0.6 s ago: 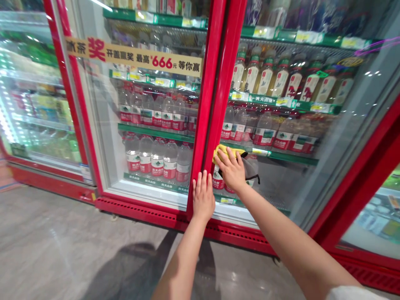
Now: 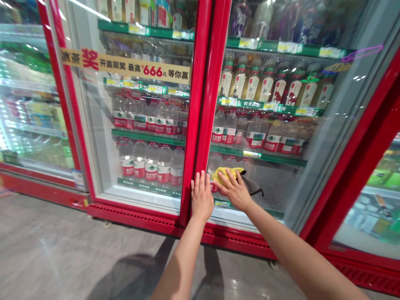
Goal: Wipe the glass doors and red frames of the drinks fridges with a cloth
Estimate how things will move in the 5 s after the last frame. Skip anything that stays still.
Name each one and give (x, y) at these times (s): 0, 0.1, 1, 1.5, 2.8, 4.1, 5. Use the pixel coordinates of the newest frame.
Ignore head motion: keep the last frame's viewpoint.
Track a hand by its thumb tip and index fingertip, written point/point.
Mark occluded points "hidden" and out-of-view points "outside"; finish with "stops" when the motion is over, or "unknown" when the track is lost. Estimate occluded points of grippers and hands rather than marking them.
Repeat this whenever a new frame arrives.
yellow and grey cleaning cloth: (234, 178) (232, 177) (251, 175) (266, 172) (297, 178) (330, 176) (329, 155)
right hand: (224, 187)/(213, 178) (224, 187)/(211, 181) (242, 183)/(233, 171) (261, 180)/(255, 172) (289, 186)/(286, 171) (321, 184)/(332, 168) (328, 167)/(320, 155)

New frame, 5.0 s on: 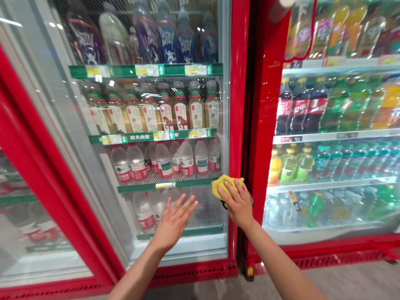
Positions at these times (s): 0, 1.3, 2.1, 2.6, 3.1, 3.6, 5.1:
yellow and grey cleaning cloth: (229, 188) (225, 198) (189, 208) (172, 212) (157, 211) (143, 213) (92, 196)
left hand: (188, 219)/(199, 205) (174, 228)/(185, 209) (144, 235)/(154, 212) (130, 235)/(139, 212) (102, 239)/(116, 217) (90, 238)/(101, 220) (91, 238)/(80, 220)
right hand: (229, 201)/(218, 192) (221, 207)/(210, 194) (185, 218)/(171, 211) (168, 226)/(154, 222) (153, 224)/(137, 219) (139, 227)/(121, 221) (82, 212)/(60, 211)

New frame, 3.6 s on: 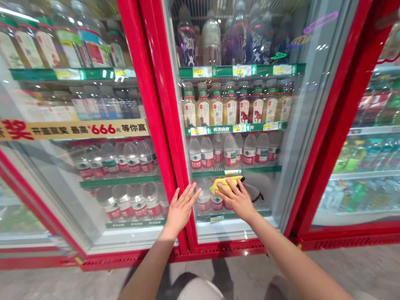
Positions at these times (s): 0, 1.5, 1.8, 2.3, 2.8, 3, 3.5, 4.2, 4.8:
yellow and grey cleaning cloth: (229, 186) (203, 168) (193, 165) (191, 164) (198, 170) (199, 137) (200, 158) (221, 142) (235, 152)
left hand: (189, 205)/(201, 190) (189, 204)/(185, 189) (188, 210)/(181, 194) (180, 204)/(172, 189) (177, 199)/(171, 183) (178, 193)/(172, 176) (183, 190)/(182, 173) (196, 178)/(195, 161) (207, 175)/(208, 158)
right hand: (226, 197)/(214, 191) (195, 181)/(183, 178) (186, 178)/(171, 175) (181, 176)/(171, 175) (195, 182)/(185, 182) (188, 147)/(178, 139) (190, 171)/(181, 167) (213, 153)/(204, 144) (227, 161)/(220, 152)

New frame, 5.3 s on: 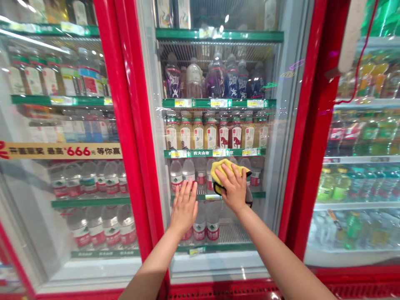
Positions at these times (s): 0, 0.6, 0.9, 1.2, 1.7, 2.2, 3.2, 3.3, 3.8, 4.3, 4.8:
yellow and grey cleaning cloth: (230, 176) (257, 175) (242, 184) (268, 181) (274, 182) (286, 183) (285, 164) (286, 162) (286, 160) (278, 158) (257, 161)
left hand: (196, 201)/(196, 184) (212, 198)/(213, 181) (215, 202)/(218, 184) (219, 201)/(223, 185) (236, 198)/(241, 180) (243, 196)/(248, 178) (243, 195)/(248, 178) (242, 196)/(248, 178) (234, 196)/(239, 179) (228, 197)/(233, 180) (211, 198)/(213, 179)
right hand: (223, 186)/(215, 172) (249, 185)/(248, 169) (236, 193)/(229, 178) (258, 190)/(263, 172) (265, 189)/(271, 171) (283, 192)/(286, 173) (277, 170)/(278, 155) (278, 169)/(277, 154) (274, 167)/(273, 153) (265, 165)/(264, 151) (243, 168)/(238, 158)

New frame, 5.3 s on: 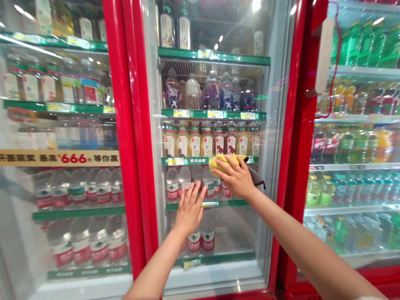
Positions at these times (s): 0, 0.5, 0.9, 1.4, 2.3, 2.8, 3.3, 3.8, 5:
yellow and grey cleaning cloth: (233, 167) (231, 169) (213, 172) (187, 165) (174, 157) (165, 172) (162, 176) (170, 164) (175, 153)
left hand: (202, 207)/(206, 188) (189, 207)/(192, 187) (178, 208)/(180, 188) (165, 211)/(166, 190) (147, 221)/(151, 199) (140, 225)/(139, 202) (134, 222)/(128, 200) (141, 210)/(134, 188) (151, 193)/(147, 171)
right hand: (221, 177)/(211, 170) (220, 178)/(209, 171) (204, 184)/(191, 178) (177, 179)/(164, 173) (159, 170)/(146, 163) (151, 189)/(136, 184) (147, 195)/(136, 192) (156, 176)/(141, 164) (159, 167)/(147, 160)

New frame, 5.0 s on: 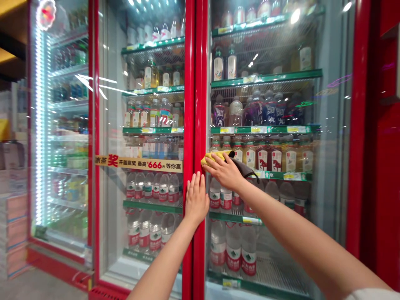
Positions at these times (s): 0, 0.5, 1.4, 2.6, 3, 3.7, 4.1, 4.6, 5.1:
yellow and grey cleaning cloth: (225, 162) (240, 159) (271, 165) (328, 149) (341, 149) (347, 162) (348, 145) (347, 134) (336, 139)
left hand: (205, 194)/(204, 175) (214, 186)/(214, 168) (240, 182)/(241, 165) (274, 182)/(278, 164) (288, 185)/(294, 166) (303, 187)/(314, 166) (307, 182)/(317, 163) (300, 178)/(309, 160) (289, 172)/(295, 155)
right hand: (212, 173)/(203, 166) (225, 169)/(217, 160) (256, 173)/(248, 161) (312, 156)/(309, 140) (326, 160)/(316, 143) (339, 173)/(342, 153) (341, 157)/(345, 137) (330, 142)/(332, 126) (316, 145)/(310, 134)

